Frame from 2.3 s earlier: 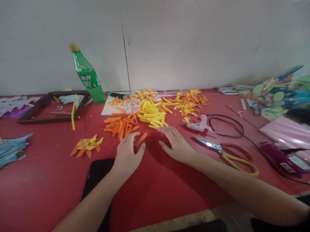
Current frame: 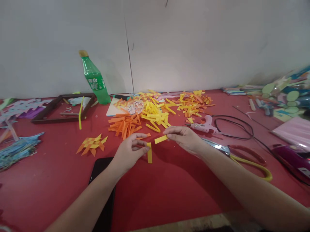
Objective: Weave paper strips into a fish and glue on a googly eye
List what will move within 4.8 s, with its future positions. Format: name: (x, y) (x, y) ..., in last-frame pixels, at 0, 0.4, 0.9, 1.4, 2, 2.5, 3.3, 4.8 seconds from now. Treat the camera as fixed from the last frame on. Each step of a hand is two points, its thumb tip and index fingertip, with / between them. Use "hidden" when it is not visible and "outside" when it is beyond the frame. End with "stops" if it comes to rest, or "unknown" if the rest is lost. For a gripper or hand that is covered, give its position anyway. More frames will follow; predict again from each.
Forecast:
yellow paper strip: (150, 153) (154, 160) (155, 160) (154, 160) (151, 160) (150, 160) (153, 160) (154, 161)
yellow paper strip: (161, 139) (160, 155) (161, 157) (159, 157) (159, 157) (159, 158) (158, 157) (156, 156)
left hand: (148, 147)/(146, 138) (150, 153)/(151, 144) (154, 162)/(153, 153) (150, 155)/(154, 152) (145, 154)/(150, 150) (146, 156)/(151, 149) (148, 158)/(151, 156) (152, 158)/(159, 155)
right hand: (166, 135)/(162, 133) (164, 151)/(156, 144) (161, 157)/(157, 152) (160, 159)/(156, 154) (160, 158)/(154, 155) (160, 158)/(153, 154) (159, 159)/(158, 156) (161, 140)/(155, 134)

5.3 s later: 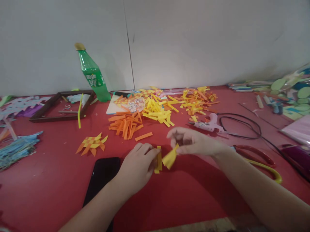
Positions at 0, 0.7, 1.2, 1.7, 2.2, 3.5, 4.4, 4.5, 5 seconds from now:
yellow paper strip: (170, 157) (163, 155) (162, 152) (156, 158) (160, 154) (171, 162) (169, 164) stops
left hand: (154, 159)/(160, 152) (166, 162)/(162, 170) (162, 155)/(159, 158) (158, 153)/(156, 158) (160, 153)/(158, 157) (151, 161)/(154, 155) (151, 160)/(154, 154) stops
right hand: (175, 151)/(168, 140) (163, 155)/(163, 145) (167, 145)/(167, 137) (169, 136)/(169, 135) (164, 146)/(166, 143) (162, 160)/(160, 160) (167, 161)/(166, 157) (166, 159)/(166, 158) (161, 161)/(161, 158)

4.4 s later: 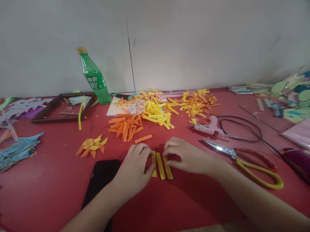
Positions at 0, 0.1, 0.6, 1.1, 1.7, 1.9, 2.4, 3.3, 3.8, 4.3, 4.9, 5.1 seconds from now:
orange paper strip: (143, 139) (143, 139) (143, 139) (143, 139) (147, 138) (154, 129) (155, 158) (166, 156) (163, 146) (160, 148) (165, 157) (163, 154)
left hand: (150, 163)/(153, 157) (149, 160)/(153, 154) (149, 162)/(153, 154) (150, 162)/(153, 152) (149, 146)/(149, 142) (150, 147)/(147, 139) (163, 161)/(156, 151) (160, 159)/(161, 160) (151, 150)/(152, 153) (151, 149)/(153, 148) (160, 160)/(160, 164) (157, 156)/(156, 160)
right hand: (166, 164)/(165, 160) (165, 162)/(165, 160) (160, 164)/(160, 161) (160, 143)/(161, 145) (152, 134)/(151, 136) (160, 136)/(160, 140) (164, 165)/(164, 166) (167, 159)/(167, 155) (175, 140)/(178, 139) (170, 150)/(171, 141) (165, 157)/(164, 160) (167, 151)/(167, 156)

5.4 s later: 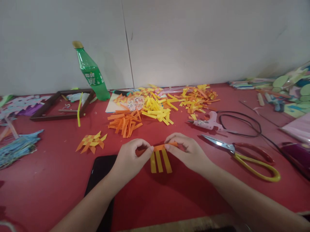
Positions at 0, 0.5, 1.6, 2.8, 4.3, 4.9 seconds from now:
orange paper strip: (159, 148) (159, 148) (148, 136) (156, 155) (151, 144) (152, 142)
pink hot glue gun: (208, 122) (208, 122) (208, 122) (208, 122) (208, 125) (203, 141)
left hand: (152, 147)/(151, 152) (151, 148)/(148, 153) (146, 138)/(146, 137) (153, 149)/(159, 148) (150, 144)/(151, 139) (152, 147)/(152, 135)
right hand: (166, 144)/(167, 150) (166, 145)/(167, 149) (197, 121)/(194, 120) (165, 154)/(165, 154) (219, 119)/(206, 120) (193, 143)/(190, 138)

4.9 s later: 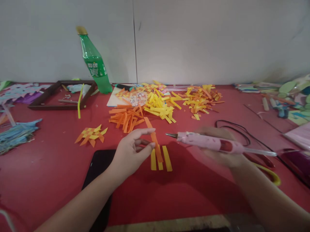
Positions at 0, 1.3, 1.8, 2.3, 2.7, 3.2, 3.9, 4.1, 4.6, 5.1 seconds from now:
orange paper strip: (154, 139) (156, 138) (156, 137) (156, 137) (156, 136) (150, 133) (140, 124) (140, 124) (140, 125) (150, 133)
yellow paper strip: (153, 159) (153, 159) (153, 159) (153, 159) (153, 159) (153, 159) (153, 159) (153, 159) (153, 161) (174, 148)
pink hot glue gun: (208, 141) (191, 154) (191, 153) (192, 154) (192, 153) (193, 130) (207, 133) stops
left hand: (154, 144)/(154, 131) (153, 148)/(160, 137) (152, 148)/(160, 136) (152, 147)/(160, 136) (152, 148)/(160, 136) (151, 142)/(152, 127) (143, 134)/(138, 117) (144, 134)/(138, 117) (143, 134)/(139, 116) (148, 141)/(150, 125)
right hand: (197, 142)/(193, 137) (188, 153)/(188, 151) (189, 152)/(189, 150) (190, 153)/(189, 153) (190, 152)/(190, 152) (207, 133)/(196, 125) (161, 141)/(160, 141) (150, 151)/(152, 148) (151, 154)/(152, 150) (167, 138)/(164, 133)

